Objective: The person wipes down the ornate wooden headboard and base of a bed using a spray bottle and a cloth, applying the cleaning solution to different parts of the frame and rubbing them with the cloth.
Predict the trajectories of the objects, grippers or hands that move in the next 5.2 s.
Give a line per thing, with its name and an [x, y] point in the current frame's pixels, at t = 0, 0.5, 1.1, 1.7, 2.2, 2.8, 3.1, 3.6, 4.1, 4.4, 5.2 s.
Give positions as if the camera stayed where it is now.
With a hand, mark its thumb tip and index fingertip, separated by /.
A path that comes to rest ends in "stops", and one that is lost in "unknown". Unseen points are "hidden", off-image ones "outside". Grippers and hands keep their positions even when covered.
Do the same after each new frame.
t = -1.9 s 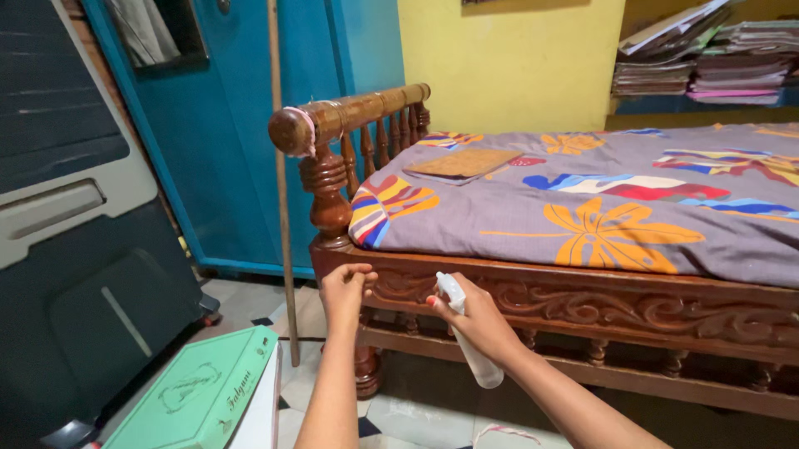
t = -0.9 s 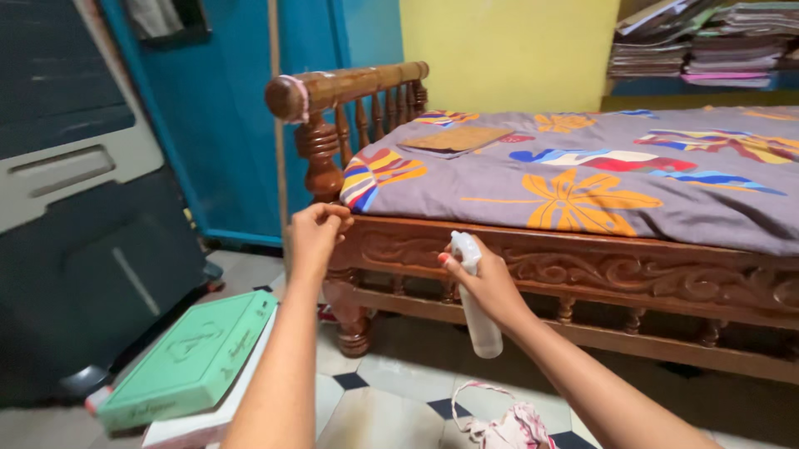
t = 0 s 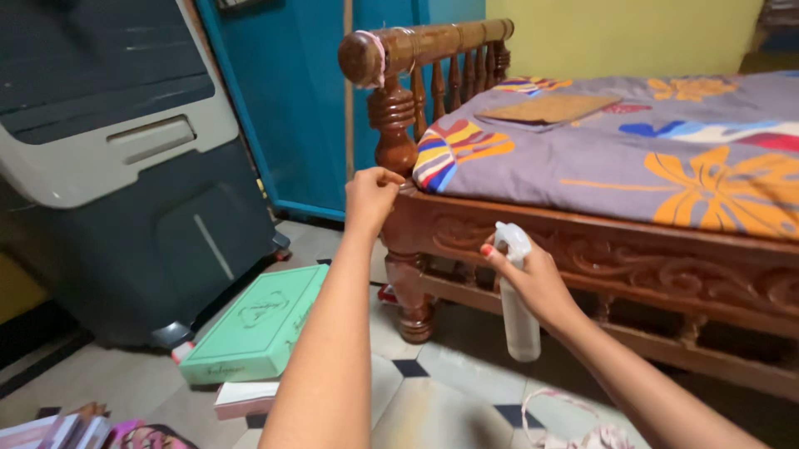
translucent spray bottle: [517, 297] [493, 331] [481, 304] [475, 315] [444, 279] [400, 270] [392, 273] [374, 275] [368, 273] [364, 272] [349, 268]
pink and white cloth: [589, 439] [589, 439] [589, 439] hidden hidden hidden hidden hidden [474, 266] [451, 249] [453, 296]
left hand: [393, 181]/[401, 176] [363, 243]/[366, 241] [243, 321]/[252, 307] [382, 248]/[389, 239] [383, 212]/[389, 194] [415, 256]/[404, 224] [401, 258]/[404, 233] [387, 249]/[393, 243] [384, 248]/[388, 242] [384, 249]/[386, 245] [366, 242]/[370, 237]
right hand: [486, 252]/[490, 251] [457, 289]/[461, 285] [458, 260]/[463, 261] [452, 268]/[462, 254] [423, 238]/[434, 238] [453, 276]/[444, 255] [451, 286]/[452, 271] [455, 298]/[462, 279] [479, 272]/[484, 248] [454, 264]/[453, 235] [468, 283]/[461, 270]

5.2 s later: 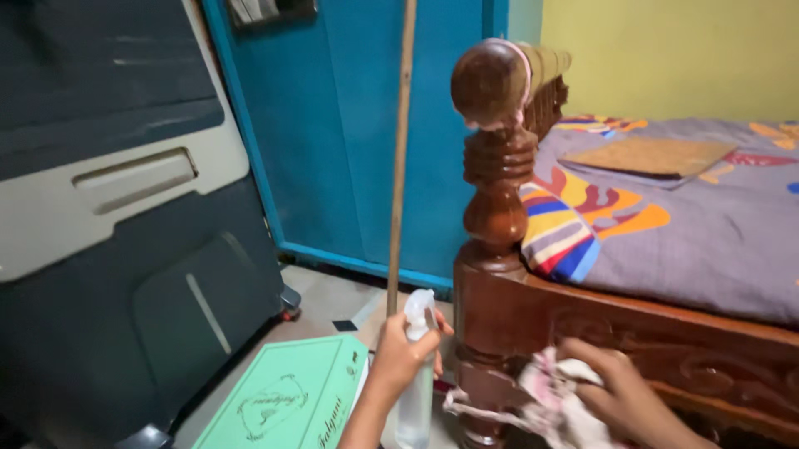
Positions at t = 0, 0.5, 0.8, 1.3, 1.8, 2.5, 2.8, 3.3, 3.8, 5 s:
translucent spray bottle: [417, 374] [429, 366] [426, 349] [421, 367] [417, 376] [428, 372] [429, 366] [427, 359] [428, 349] [443, 262]
pink and white cloth: [558, 399] [533, 395] [517, 393] [490, 389] [503, 326] [498, 277] [524, 313] [498, 280] [502, 289] [520, 165]
left hand: [438, 334]/[441, 322] [445, 324]/[450, 313] [444, 305]/[446, 296] [441, 326]/[447, 314] [442, 332]/[448, 321] [455, 326]/[456, 319] [461, 322]/[462, 317] [460, 316]/[458, 310] [459, 304]/[460, 297] [480, 205]/[477, 206]
right hand: [584, 383]/[569, 363] [587, 416]/[582, 395] [574, 409]/[571, 388] [511, 406]/[502, 380] [481, 369]/[455, 337] [505, 319]/[489, 297] [526, 359]/[506, 327] [508, 325]/[478, 284] [503, 333]/[491, 299] [533, 216]/[521, 166]

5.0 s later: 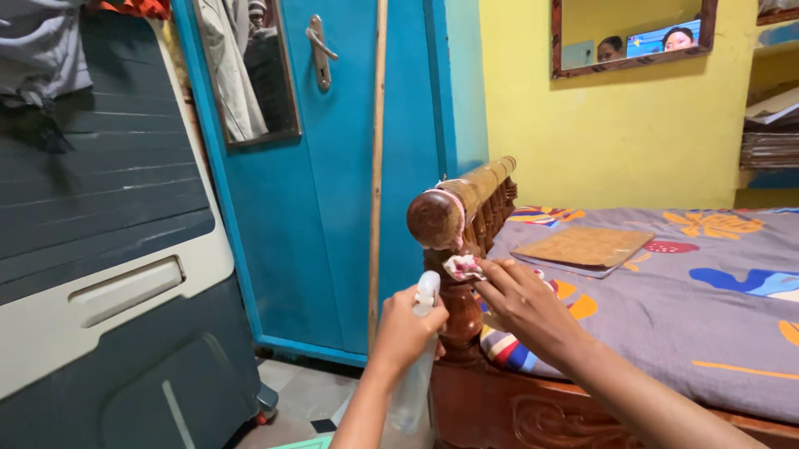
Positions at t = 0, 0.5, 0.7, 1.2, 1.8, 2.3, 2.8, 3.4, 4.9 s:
translucent spray bottle: [416, 357] [415, 347] [404, 350] [409, 360] [417, 373] [412, 340] [411, 339] [407, 341] [399, 337]
pink and white cloth: [472, 272] [458, 243] [474, 254] [489, 314] [480, 302] [476, 291] [480, 312] [475, 305] [461, 324]
left hand: [443, 307]/[441, 306] [442, 301]/[442, 298] [429, 302]/[431, 297] [433, 309]/[432, 310] [438, 325]/[435, 328] [429, 292]/[426, 292] [431, 290]/[427, 291] [426, 291]/[423, 294] [418, 289]/[417, 290]
right hand: [487, 313]/[472, 273] [441, 284]/[424, 253] [469, 287]/[432, 263] [489, 351]/[469, 317] [463, 335]/[452, 309] [465, 333]/[471, 320] [474, 344]/[463, 327] [468, 339]/[451, 318] [461, 343]/[438, 324]

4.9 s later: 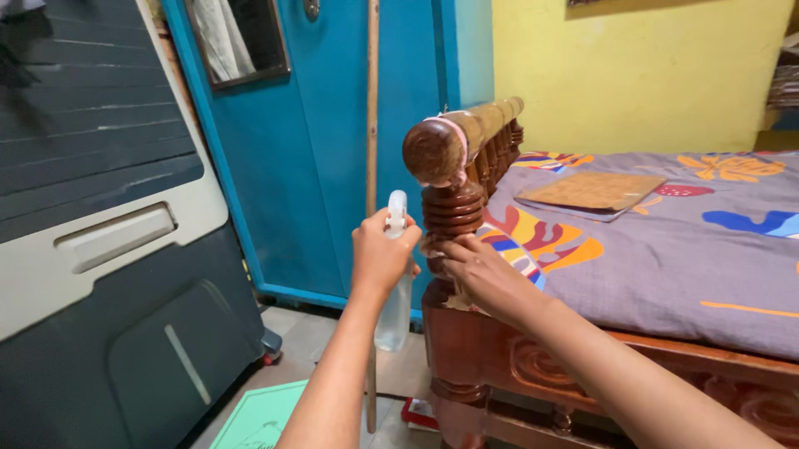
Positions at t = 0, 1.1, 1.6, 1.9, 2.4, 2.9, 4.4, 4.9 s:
translucent spray bottle: [395, 276] [398, 292] [386, 296] [383, 301] [394, 301] [407, 293] [412, 296] [404, 291]
pink and white cloth: [459, 264] [466, 269] [464, 265] [463, 291] [462, 296] [458, 305] [475, 219] [474, 225]
left hand: [415, 226]/[413, 228] [416, 246]/[415, 246] [406, 253]/[405, 250] [405, 256]/[403, 253] [419, 255]/[417, 254] [429, 249]/[428, 248] [436, 250]/[433, 249] [426, 245]/[424, 245]
right hand: [458, 283]/[435, 265] [460, 288]/[433, 260] [412, 286]/[425, 274] [430, 315]/[430, 294] [448, 342]/[432, 297] [466, 334]/[445, 308] [470, 262]/[447, 230] [473, 271]/[454, 240]

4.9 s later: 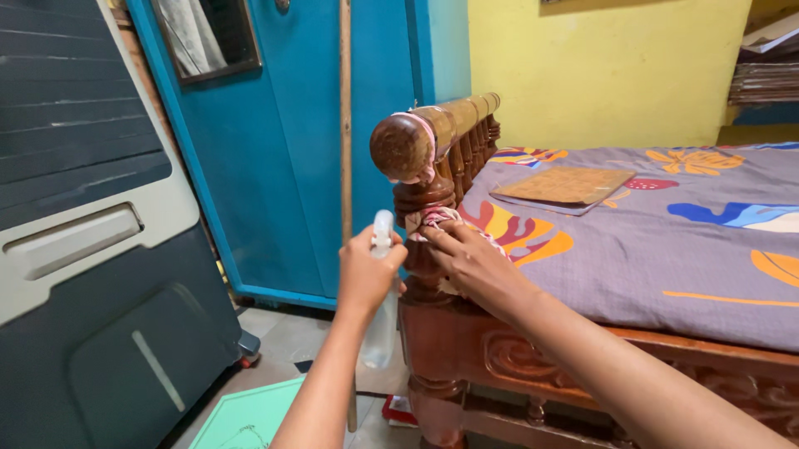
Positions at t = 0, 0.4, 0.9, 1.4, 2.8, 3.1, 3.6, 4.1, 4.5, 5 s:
translucent spray bottle: [380, 293] [383, 282] [387, 288] [383, 289] [395, 340] [385, 350] [387, 353] [373, 334] [374, 340] [396, 339]
pink and white cloth: [449, 224] [450, 200] [465, 211] [462, 245] [447, 262] [447, 266] [438, 262] [420, 297] [459, 304] [473, 308]
left hand: [401, 246]/[399, 246] [402, 231]/[401, 230] [407, 239]/[406, 238] [403, 240]/[402, 239] [423, 289]/[422, 293] [413, 299]/[413, 304] [411, 301]/[411, 303] [395, 282]/[395, 285] [398, 289]/[400, 292] [414, 285]/[415, 289]
right hand: [450, 271]/[430, 240] [447, 240]/[435, 195] [457, 207]/[443, 174] [469, 242]/[458, 211] [473, 305]/[449, 271] [472, 308]/[449, 273] [458, 305]/[432, 264] [428, 329]/[400, 300] [438, 333]/[412, 289] [470, 334]/[459, 316]

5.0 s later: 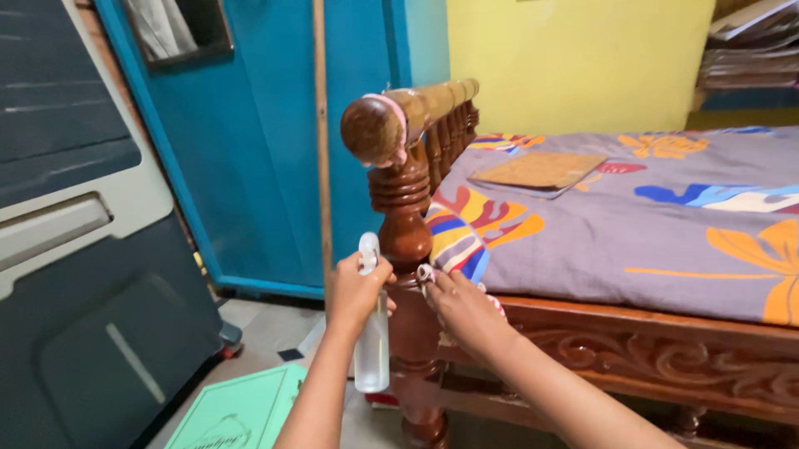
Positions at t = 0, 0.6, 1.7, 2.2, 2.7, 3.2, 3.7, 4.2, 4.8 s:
translucent spray bottle: [371, 317] [375, 316] [373, 322] [374, 319] [377, 321] [365, 335] [367, 339] [356, 333] [336, 292]
pink and white cloth: [447, 284] [448, 276] [451, 261] [466, 279] [453, 285] [422, 211] [411, 237] [422, 214] [414, 273]
left hand: [387, 263]/[389, 267] [392, 263]/[392, 267] [387, 272]/[388, 277] [390, 270]/[389, 274] [392, 274]/[392, 277] [382, 287]/[382, 289] [382, 291]/[382, 291] [374, 285]/[374, 288] [354, 242]/[355, 245]
right hand: [444, 310]/[433, 293] [426, 293]/[412, 267] [432, 291]/[417, 261] [434, 305]/[411, 272] [442, 295]/[429, 273] [405, 235]/[385, 216] [419, 285]/[392, 245] [399, 261]/[379, 220] [427, 310]/[415, 292]

